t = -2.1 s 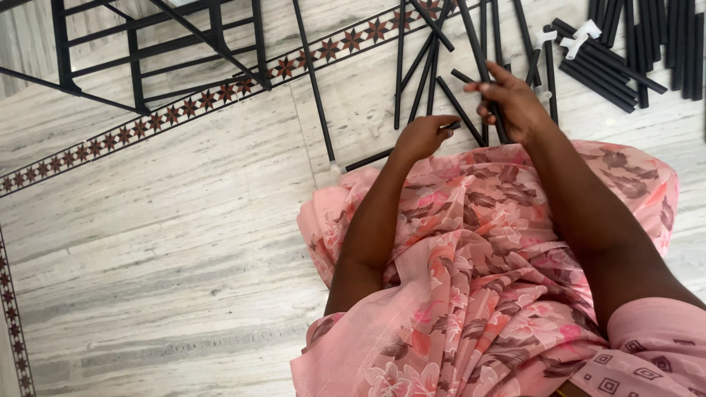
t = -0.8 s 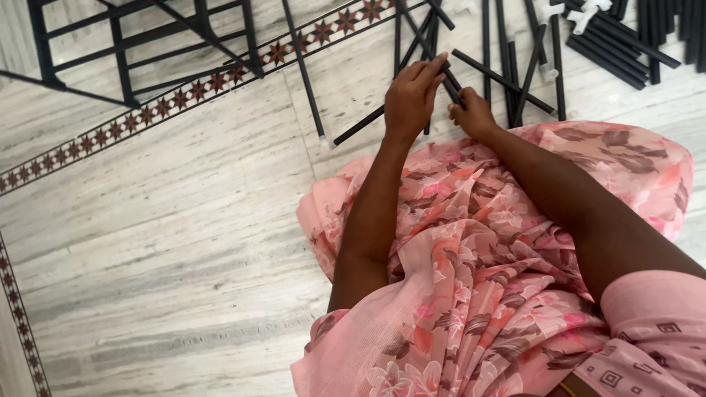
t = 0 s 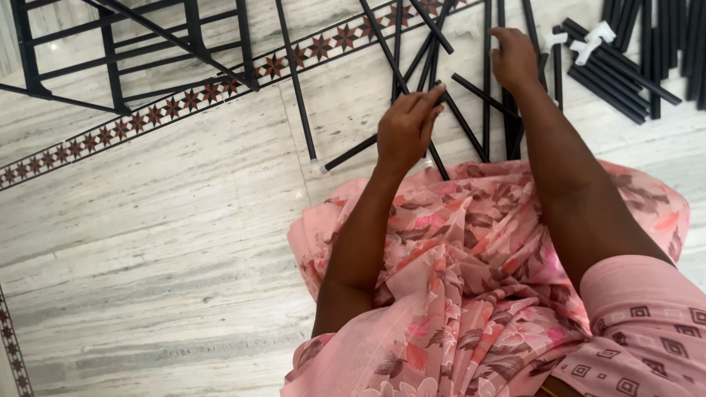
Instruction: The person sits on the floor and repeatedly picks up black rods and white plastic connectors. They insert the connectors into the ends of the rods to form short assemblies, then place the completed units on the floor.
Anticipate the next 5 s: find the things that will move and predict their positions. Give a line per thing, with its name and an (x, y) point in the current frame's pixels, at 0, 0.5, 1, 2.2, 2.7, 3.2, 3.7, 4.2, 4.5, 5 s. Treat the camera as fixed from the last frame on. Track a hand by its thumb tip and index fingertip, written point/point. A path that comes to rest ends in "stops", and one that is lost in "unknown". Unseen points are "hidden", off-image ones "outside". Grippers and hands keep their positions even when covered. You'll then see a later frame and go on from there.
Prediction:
black rod frame with white corners: (371, 141) (368, 137) (379, 141) (384, 142) (387, 141) (379, 150) stops
white plastic connector: hidden hidden (490, 58) (478, 89) (469, 94) (463, 99) (469, 96) (468, 96) (467, 99) (473, 91)
left hand: (442, 106)/(443, 83) (445, 104)/(441, 86) (454, 108)/(449, 90) (458, 108)/(457, 90) (458, 110)/(456, 94) (449, 117)/(444, 116) (455, 116)/(449, 109) (453, 115)/(451, 101) (452, 114)/(449, 102) (456, 109)/(450, 96)
right hand: (495, 51)/(493, 30) (477, 51)/(469, 45) (496, 57)/(489, 50) (473, 92)/(469, 84) (467, 97)/(461, 82) (467, 102)/(459, 90) (462, 93)/(458, 82) (482, 107)/(473, 87) (479, 108)/(470, 88) (503, 57)/(484, 63)

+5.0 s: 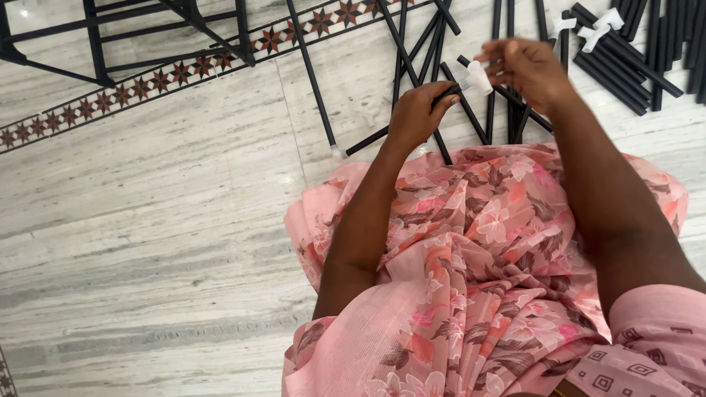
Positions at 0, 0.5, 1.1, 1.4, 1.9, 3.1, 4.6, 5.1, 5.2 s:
long black rod: (408, 64) (408, 64) (408, 64) (408, 64) (408, 64) (408, 64) (399, 36) (423, 22) (431, 22)
left hand: (459, 97)/(453, 83) (458, 96)/(458, 78) (453, 99)/(452, 84) (458, 102)/(457, 87) (457, 101)/(453, 88) (455, 96)/(452, 82) (455, 93)/(456, 67) (453, 94)/(461, 62) (452, 92)/(460, 61)
right hand: (507, 45)/(488, 51) (466, 91)/(467, 76) (474, 99)/(464, 62) (471, 94)/(470, 60) (498, 71)/(486, 53) (480, 81)/(471, 54) (420, 132)/(431, 132) (439, 104)/(439, 108) (445, 93)/(444, 101)

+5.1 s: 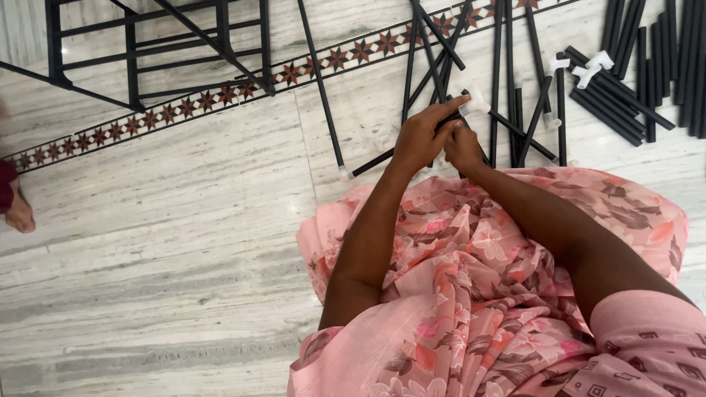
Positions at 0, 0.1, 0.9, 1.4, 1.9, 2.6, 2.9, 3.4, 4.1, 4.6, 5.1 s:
black rod frame with white corners: (387, 154) (386, 153) (384, 153) (383, 153) (382, 152) (379, 157) (370, 164) (403, 149) (409, 150) (406, 147) (398, 150)
long black rod: (431, 61) (438, 61) (439, 45) (436, 45) (446, 41) (453, 33) (436, 24) outside outside outside outside
white plastic connector: (475, 103) (475, 102) (470, 101) (471, 101) (469, 98) (468, 110) (459, 115) (499, 107) (503, 105) (491, 102) (481, 104)
left hand: (459, 123)/(466, 95) (458, 121)/(465, 94) (458, 122)/(462, 96) (458, 122)/(463, 94) (455, 119)/(462, 91) (455, 129)/(456, 110) (453, 128)/(453, 110) (493, 120)/(482, 109) (498, 119)/(487, 109) (485, 118)/(475, 108) (477, 118)/(467, 109)
right hand: (445, 134)/(444, 137) (450, 124)/(449, 131) (448, 84)/(446, 66) (443, 80)/(440, 63) (453, 62)/(447, 42) (455, 43)/(451, 18) (447, 49)/(448, 23) (475, 23)/outside (477, 27)/outside (464, 28)/(468, 0) (452, 32)/(454, 7)

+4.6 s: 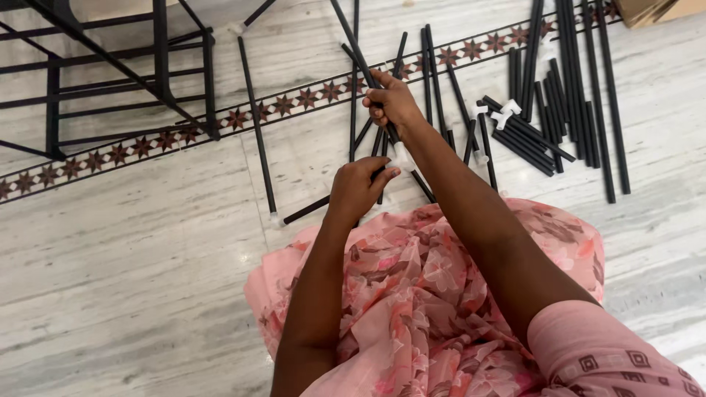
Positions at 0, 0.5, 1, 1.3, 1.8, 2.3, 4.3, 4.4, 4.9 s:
black rod frame with white corners: (324, 202) (317, 205) (322, 204) (325, 202) (323, 204) (323, 204) (373, 219) (370, 225) (364, 224)
long black rod: (359, 55) (351, 63) (345, 59) (344, 56) (343, 58) (341, 52) (392, 24) (436, 41) (432, 58)
white plastic connector: (402, 158) (392, 159) (385, 162) (385, 162) (382, 162) (383, 165) (433, 211) stops
left hand: (398, 172)/(388, 163) (391, 171)/(381, 164) (400, 168)/(380, 140) (398, 168)/(381, 144) (397, 169)/(372, 141) (398, 172)/(374, 142) unknown
right hand: (371, 93)/(372, 72) (361, 96)/(360, 76) (361, 91)/(357, 95) (360, 91)/(361, 92) (359, 93)/(359, 97) (358, 85)/(359, 91) (429, 143)/(409, 141) (444, 131)/(423, 128) (435, 128)/(423, 123)

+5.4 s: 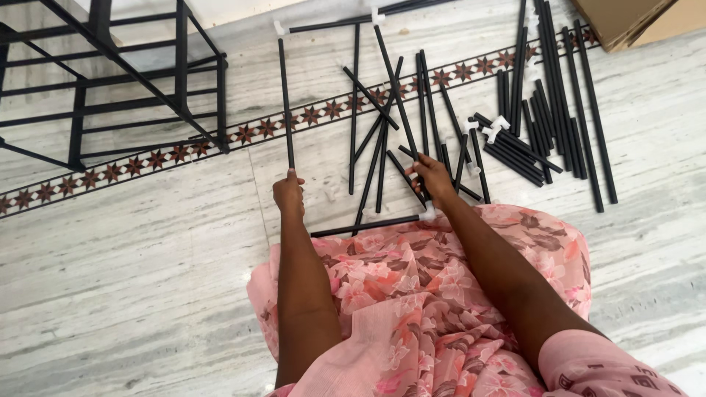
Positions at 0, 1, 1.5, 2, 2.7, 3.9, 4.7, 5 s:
short black rod with white connector: (370, 97) (370, 97) (357, 91) (357, 101) (382, 115) (434, 117) (434, 117) (426, 116)
plain long black rod: (354, 108) (354, 108) (354, 108) (354, 108) (354, 108) (354, 104) (342, 107) (337, 96)
left hand: (290, 168)/(303, 183) (302, 162)/(292, 158) (295, 133)/(300, 130) (290, 133)/(295, 132) (286, 136)/(291, 135) (289, 137)/(294, 137) (347, 159)/(347, 164) (344, 161)/(338, 159)
right hand: (415, 164)/(412, 155) (401, 167)/(405, 155) (377, 142)/(371, 131) (385, 145)/(377, 142) (393, 151)/(391, 148) (365, 186)/(378, 178) (376, 162)/(375, 166) (428, 153)/(426, 146)

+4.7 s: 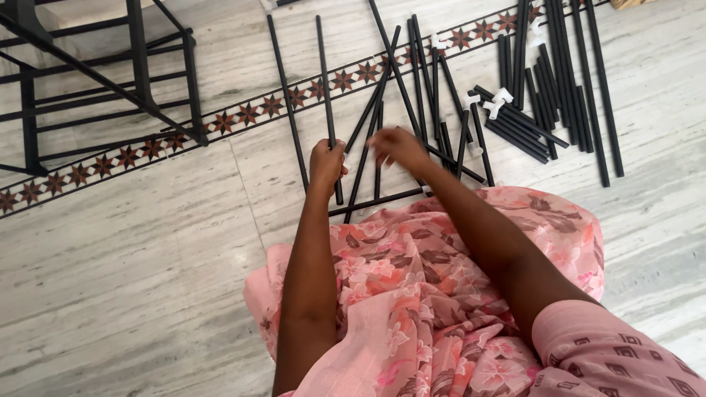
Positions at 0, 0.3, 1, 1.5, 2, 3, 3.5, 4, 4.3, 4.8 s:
black rod frame with white corners: (375, 202) (375, 202) (375, 202) (375, 202) (375, 202) (352, 199) (341, 189) (378, 120) (390, 98) (402, 86)
long black rod: (402, 88) (402, 88) (402, 88) (402, 88) (402, 88) (402, 88) (396, 85) (447, 116) (436, 128) (444, 116)
white plastic connector: (428, 190) (428, 190) (428, 190) (428, 190) (421, 188) (411, 185) (418, 170) (399, 196) (345, 185) (337, 165)
short black rod with white connector: (436, 90) (427, 88) (440, 91) (378, 103) (386, 136) (438, 110) (520, 65) (431, 94) (399, 110) (416, 89)
left hand: (342, 143)/(342, 148) (339, 146)/(332, 143) (355, 151)/(341, 138) (361, 138)/(349, 113) (396, 154)/(394, 146) (377, 202)/(379, 193) (385, 188)/(379, 184) (356, 182)/(362, 185) (314, 147)/(299, 123) (319, 148)/(318, 137)
right hand: (373, 145)/(373, 149) (429, 128)/(427, 120) (434, 118)/(436, 103) (402, 168)/(395, 162) (394, 181)/(391, 173) (416, 137)/(414, 129) (479, 103)/(481, 103) (440, 138)/(437, 123) (415, 146)/(415, 138) (416, 129)/(416, 128)

